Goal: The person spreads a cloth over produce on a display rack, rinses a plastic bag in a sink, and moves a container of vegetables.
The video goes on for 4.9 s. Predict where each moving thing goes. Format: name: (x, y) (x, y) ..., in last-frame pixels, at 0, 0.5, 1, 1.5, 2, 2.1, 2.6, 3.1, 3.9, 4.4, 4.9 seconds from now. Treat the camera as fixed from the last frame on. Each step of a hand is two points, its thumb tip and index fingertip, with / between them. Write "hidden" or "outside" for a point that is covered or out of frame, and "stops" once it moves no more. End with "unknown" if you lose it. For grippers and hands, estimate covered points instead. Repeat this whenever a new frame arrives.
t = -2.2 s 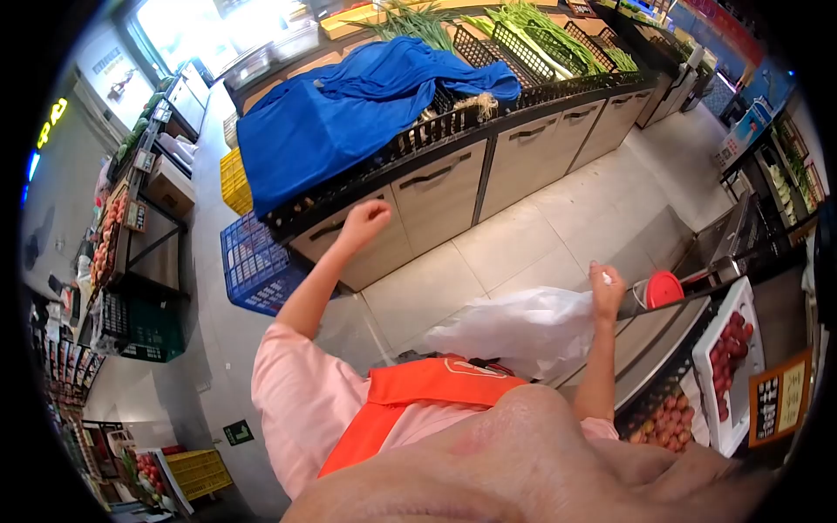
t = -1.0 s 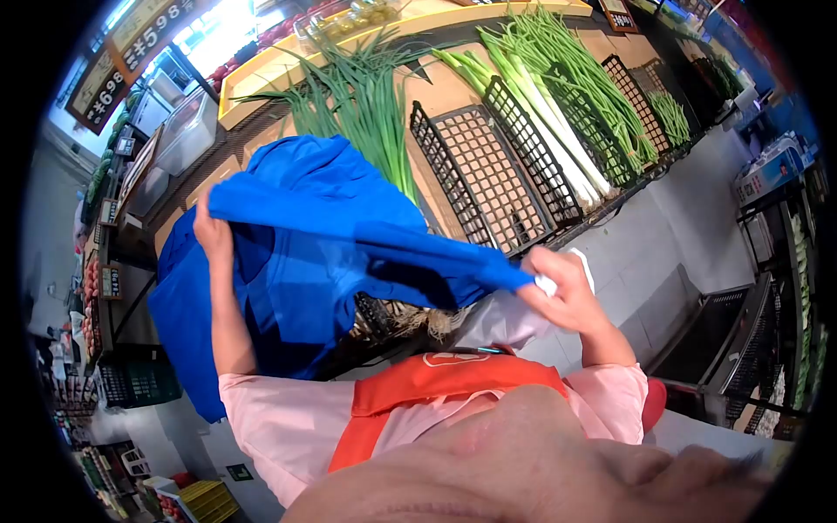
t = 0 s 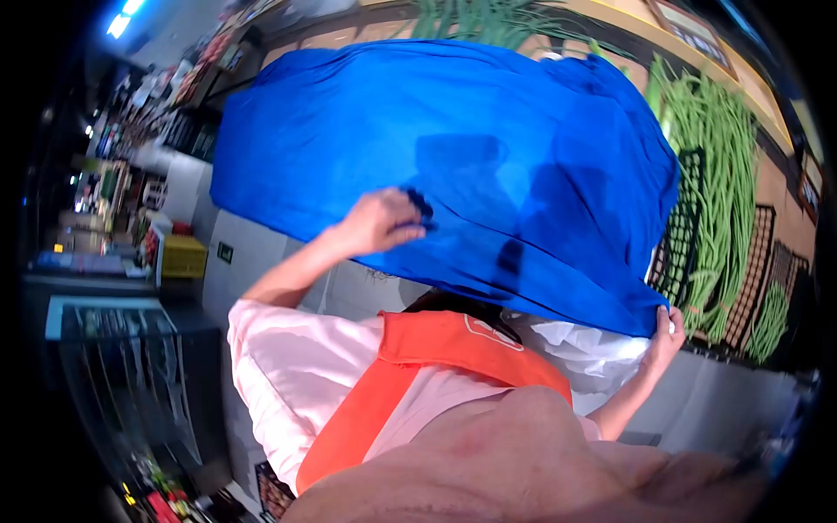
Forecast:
large blue cloth: (445, 163) (457, 174) (526, 193) (711, 236) (681, 248) (679, 245) (652, 206) (683, 219) (759, 247) (696, 165) (682, 172)
white plastic bag: (588, 353) (572, 368) (577, 393) (671, 398) (660, 387) (668, 384) (719, 339) (726, 326) (729, 380) (745, 367) (760, 355)
left hand: (419, 234)/(412, 220) (469, 126)/(469, 119) (615, 106)/(600, 106) unknown
right hand: (664, 306)/(661, 314) (669, 353)/(664, 351) (649, 367)/(646, 367) (702, 359)/(701, 356) (692, 363)/(691, 359) (704, 371)/(701, 367) (737, 234)/(741, 223) (746, 225)/(746, 215) (745, 369)/(748, 366) (736, 358)/(741, 346) (759, 312)/(757, 311)

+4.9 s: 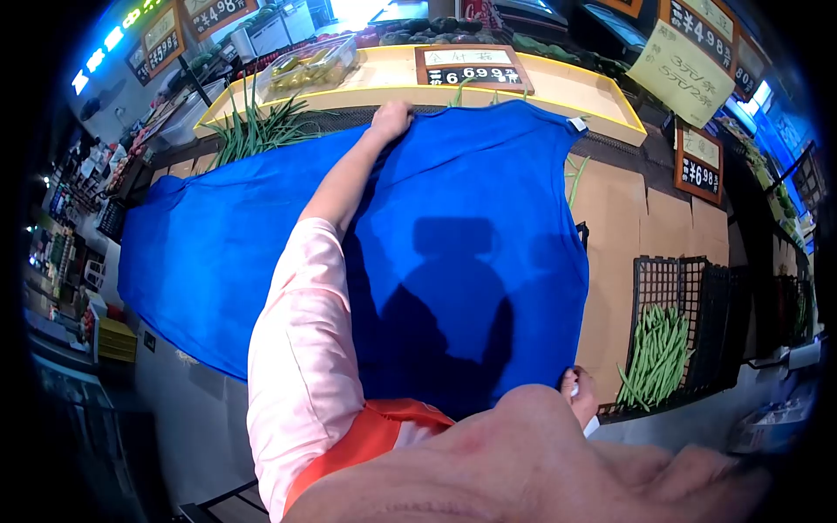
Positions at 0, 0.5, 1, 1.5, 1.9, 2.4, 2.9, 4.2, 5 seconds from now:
large blue cloth: (373, 242) (315, 219) (314, 253) (299, 247) (290, 235) (327, 234) (339, 246) (325, 300) (305, 326)
white plastic bag: (590, 425) hidden hidden hidden (373, 455) (298, 450) (323, 490) hidden hidden
left hand: (411, 115)/(410, 113) (425, 89)/(424, 74) (245, 156)/(249, 153) (219, 157)/(220, 146) (209, 111)/(212, 109) (235, 130)/(234, 124) (254, 141)/(258, 128) (556, 450)/(555, 448) (530, 477)/(531, 473)
right hand: (571, 372)/(576, 368) (567, 369)/(569, 377) (569, 371)/(572, 378) (513, 456)/(521, 465) (389, 489)/(397, 501) (340, 486)/(348, 497) (370, 505)/(375, 510) (472, 521)/(476, 522) (510, 475)/(515, 470)

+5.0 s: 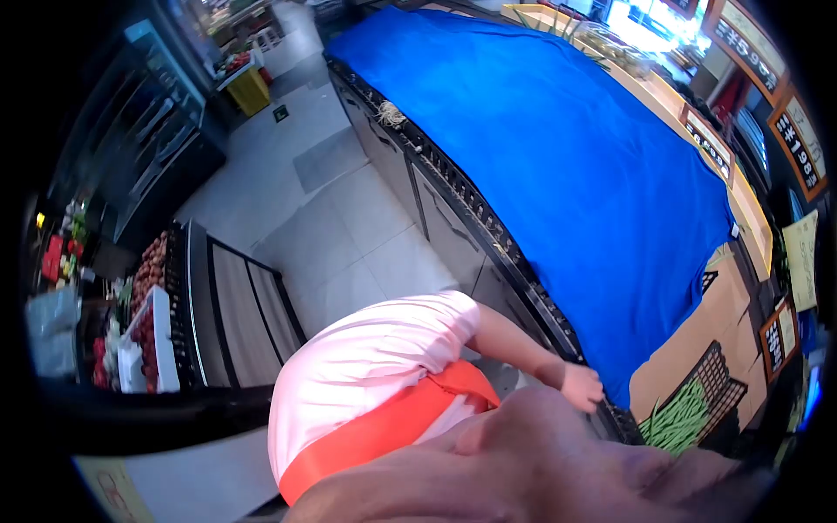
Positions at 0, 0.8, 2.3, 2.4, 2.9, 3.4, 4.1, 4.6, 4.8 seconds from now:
large blue cloth: (549, 163) (591, 186) (722, 292) (715, 244) (613, 204) (559, 166) (559, 166) (407, 47) (392, 34)
white plastic bag: hidden (565, 376) hidden hidden hidden hidden (361, 58) (333, 16) (333, 13)
left hand: (581, 406)/(585, 402) (653, 169)/(651, 166) (782, 270)/(785, 267) (766, 281)/(773, 282) (707, 233)/(715, 232) (466, 84)/(468, 79) (315, 67)/(315, 69) (348, 51)/(344, 52) (349, 53)/(346, 53)
right hand: (522, 420)/(525, 421) (634, 365)/(641, 368) (694, 427)/(689, 433) (674, 416)/(670, 423) (649, 410)/(651, 414) (626, 301)/(635, 312) (373, 32)/(381, 38) outside outside

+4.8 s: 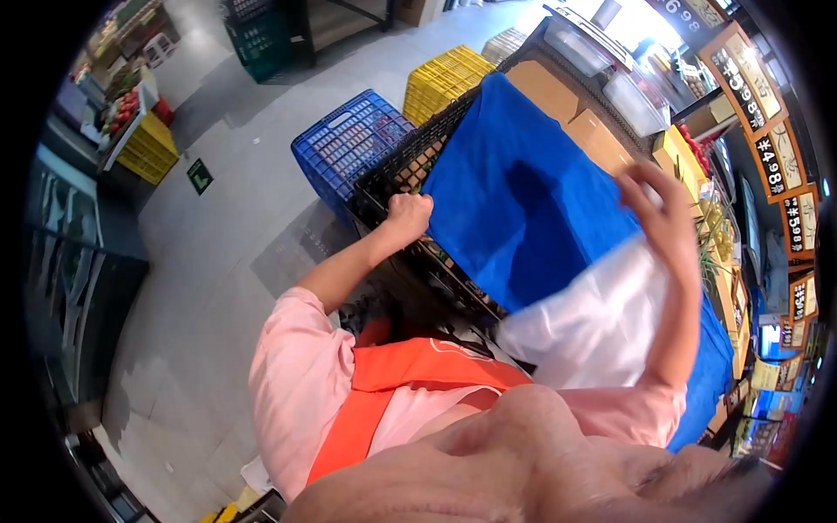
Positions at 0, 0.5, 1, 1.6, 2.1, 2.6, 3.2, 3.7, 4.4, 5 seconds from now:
large blue cloth: (562, 222) (588, 207) (578, 185) (617, 256) (616, 271) (615, 234) (633, 288) (639, 327) (701, 422) (698, 422)
white plastic bag: (595, 320) (507, 232) (460, 200) (630, 307) (632, 362) (614, 336) (619, 393) outside outside outside
left hand: (430, 212)/(419, 208) (388, 174)/(379, 177) (352, 183)/(346, 184) (546, 116)/(548, 109) (577, 79)/(574, 81) (568, 31)/(559, 32) (640, 152)/(651, 144) (683, 252)/(684, 240) (672, 479)/(675, 477) (664, 464)/(662, 465)
right hand: (622, 180)/(621, 185) (483, 95)/(491, 100) (426, 77)/(438, 85) (687, 368)/(677, 360) (678, 424)/(665, 421) (674, 401)/(659, 405) (640, 459)/(630, 456) outside outside outside

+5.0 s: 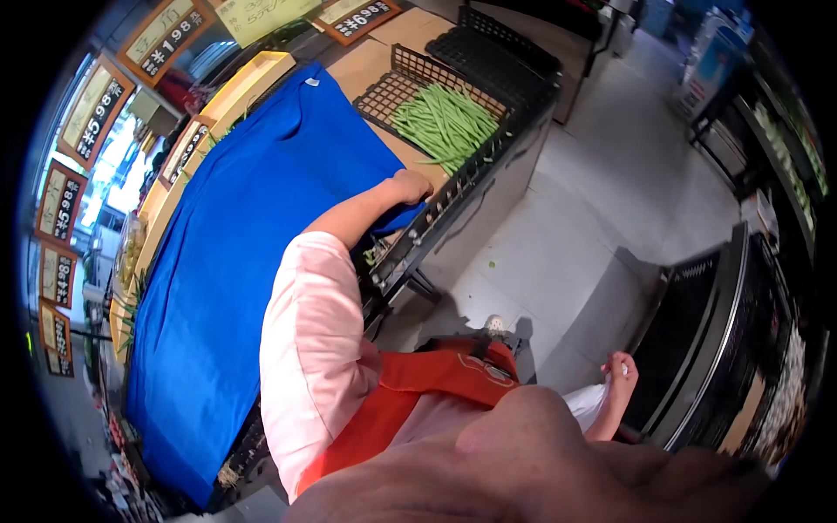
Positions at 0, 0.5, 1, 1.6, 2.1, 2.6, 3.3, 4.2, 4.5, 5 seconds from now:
large blue cloth: (229, 261) (195, 290) (208, 337) stops
white plastic bag: (583, 405) (555, 214) (521, 143) (525, 104) (523, 101) (503, 106) (462, 147) (478, 149) (475, 112) (402, 145)
black tray of short green beans: (438, 118) (438, 118) (434, 117) (433, 123) (430, 109) (410, 114) (360, 161) (358, 158) (351, 160) (351, 160)
banded bundle of long beans: hidden (287, 279) (287, 279) (287, 279) (287, 279) (287, 279) (287, 279) (287, 279) (279, 265) (234, 280)
left hand: (414, 197)/(423, 196) (144, 296)/(146, 303) (396, 173)/(398, 178) (439, 131)/(426, 147) (470, 104)/(419, 118) (439, 109)/(383, 121) (389, 159)/(329, 176) (368, 159)/(333, 161) (301, 279)/(284, 306) (245, 293)/(246, 295)
right hand: (614, 355)/(611, 358) (555, 132)/(557, 139) (475, 79)/(483, 79) (469, 93)/(459, 97) (471, 89)/(457, 93) (446, 96)/(436, 98) (396, 145)/(384, 147) (404, 138)/(397, 141) (404, 50)/(403, 56) (317, 106)/(319, 109)

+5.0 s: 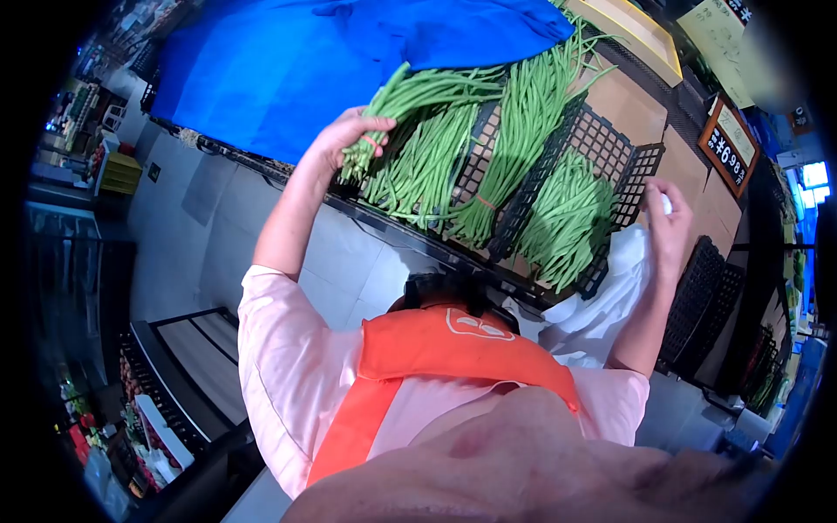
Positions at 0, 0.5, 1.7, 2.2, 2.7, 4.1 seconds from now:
large blue cloth: (307, 65) (307, 65) (311, 47) (318, 41) (270, 39) (270, 39)
white plastic bag: (608, 301) (602, 299) (597, 302) (591, 299) (592, 292) (589, 291)
banded bundle of long beans: (405, 94) (443, 134) (414, 124) (414, 124) (414, 124) (438, 103)
left hand: (394, 122)/(393, 119) (425, 177)/(397, 136) (439, 100)/(404, 93) (469, 40)/(471, 38) (422, 79)/(396, 105) (495, 68)/(466, 40)
right hand: (651, 185)/(647, 183) (518, 208)/(528, 193) (518, 210)/(515, 195) stops

